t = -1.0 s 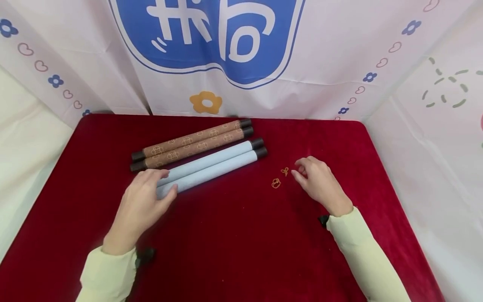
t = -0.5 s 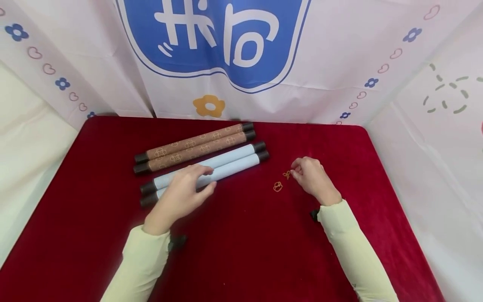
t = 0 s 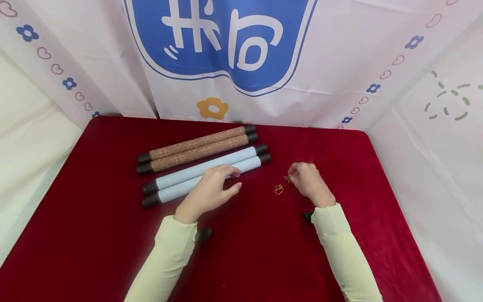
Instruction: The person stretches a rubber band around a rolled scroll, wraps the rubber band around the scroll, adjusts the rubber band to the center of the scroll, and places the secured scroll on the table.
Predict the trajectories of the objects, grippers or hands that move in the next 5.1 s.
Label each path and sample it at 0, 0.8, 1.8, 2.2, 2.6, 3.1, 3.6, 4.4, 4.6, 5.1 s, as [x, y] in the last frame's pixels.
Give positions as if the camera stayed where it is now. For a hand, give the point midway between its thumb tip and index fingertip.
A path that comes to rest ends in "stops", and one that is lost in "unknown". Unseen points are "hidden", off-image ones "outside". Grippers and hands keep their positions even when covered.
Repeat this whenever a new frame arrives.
orange rubber band: [288, 178] [260, 183] [252, 182] [252, 174] [221, 156] [251, 175] [253, 172] [269, 165] [251, 178] [252, 177]
left hand: [235, 180] [243, 183] [239, 180] [232, 173] [211, 159] [240, 175] [229, 172] unknown
right hand: [282, 177] [255, 183] [254, 183] [259, 175] [272, 163] [246, 179] [259, 174] [270, 167] [250, 179] [245, 183]

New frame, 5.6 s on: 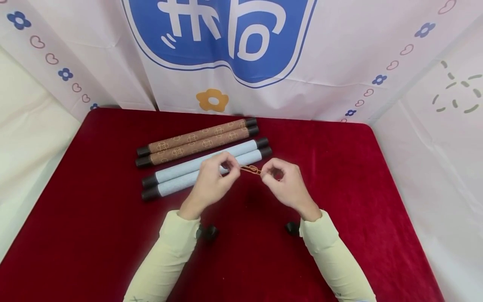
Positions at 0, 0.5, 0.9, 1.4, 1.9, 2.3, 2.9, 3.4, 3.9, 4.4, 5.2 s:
orange rubber band: [251, 169] [250, 172] [249, 178] [250, 181] [257, 168] [254, 173] [242, 179] [240, 173] [245, 173] [249, 172] [253, 183]
left hand: [230, 168] [228, 168] [238, 174] [241, 187] [220, 187] [234, 181] [231, 172] [231, 173] [237, 173] [243, 185] [239, 180]
right hand: [257, 175] [257, 172] [254, 170] [247, 180] [276, 157] [257, 174] [256, 176] [242, 180] [237, 176] [241, 162] [239, 177]

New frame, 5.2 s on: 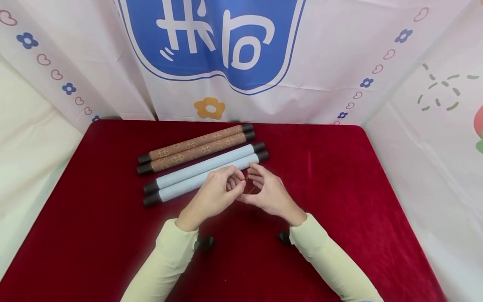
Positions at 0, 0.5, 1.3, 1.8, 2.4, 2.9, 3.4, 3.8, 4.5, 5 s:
light blue rolled scroll: [207, 173] [207, 173] [207, 174] [210, 180] [215, 183] [214, 184] [209, 189] [207, 195] [215, 191] [215, 192]
orange rubber band: [250, 185] [257, 181] [267, 173] [271, 164] [263, 169] [260, 171] [260, 170] [251, 179] [245, 171] [245, 166]
left hand: [237, 182] [212, 165] [212, 169] [213, 178] [218, 183] [216, 183] [217, 186] [215, 192] [223, 186] [246, 176]
right hand: [237, 179] [248, 181] [257, 171] [261, 163] [259, 167] [267, 158] [252, 176] [249, 173] [239, 165] [238, 160]

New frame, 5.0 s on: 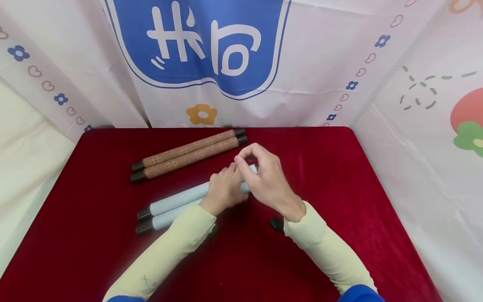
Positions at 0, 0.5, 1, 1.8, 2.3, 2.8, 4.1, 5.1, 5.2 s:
light blue rolled scroll: [208, 195] [201, 159] [186, 153] [195, 159] [213, 186] [217, 182] [214, 200] [215, 197] [215, 196]
orange rubber band: [235, 168] [231, 175] [225, 171] [229, 165] [250, 149] [248, 157] [243, 183] [235, 186] [237, 187]
left hand: [239, 179] [215, 150] [201, 146] [202, 134] [225, 167] [229, 158] [250, 179] [234, 185] [237, 183]
right hand: [229, 162] [231, 198] [228, 197] [233, 186] [263, 167] [255, 149] [257, 157] stops

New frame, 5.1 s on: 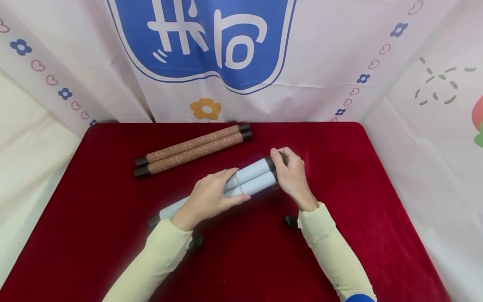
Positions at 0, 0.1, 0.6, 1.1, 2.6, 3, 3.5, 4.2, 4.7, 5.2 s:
light blue rolled scroll: [219, 195] [219, 194] [221, 193] [219, 195] [222, 193] [213, 192] [182, 180] [181, 182] stops
orange rubber band: [239, 185] [241, 186] [239, 187] hidden [223, 194] [215, 192] [187, 179] stops
orange rubber band: [275, 186] [275, 186] [275, 186] [275, 186] [275, 186] [275, 186] [275, 186] [274, 186] [262, 185] [248, 189]
left hand: [238, 183] [241, 181] [240, 185] [255, 176] [214, 197] [206, 195] [180, 182] [178, 177] [214, 177] [240, 185]
right hand: [265, 153] [265, 153] [268, 151] [267, 152] [268, 155] [273, 165] [272, 175] [269, 184] [258, 183] [244, 185]

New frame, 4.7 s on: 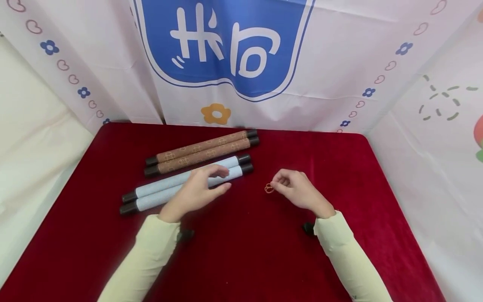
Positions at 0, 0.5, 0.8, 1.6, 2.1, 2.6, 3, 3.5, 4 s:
orange rubber band: [269, 188] [256, 191] [258, 190] [256, 187] [254, 183] [254, 183] [254, 179] [225, 158] [246, 174]
left hand: [223, 179] [248, 187] [248, 190] [247, 188] [239, 182] [233, 180] [222, 173] [218, 166] [234, 178]
right hand: [265, 186] [251, 187] [255, 185] [253, 192] [258, 190] [264, 191] [275, 187] [282, 182] [265, 183]

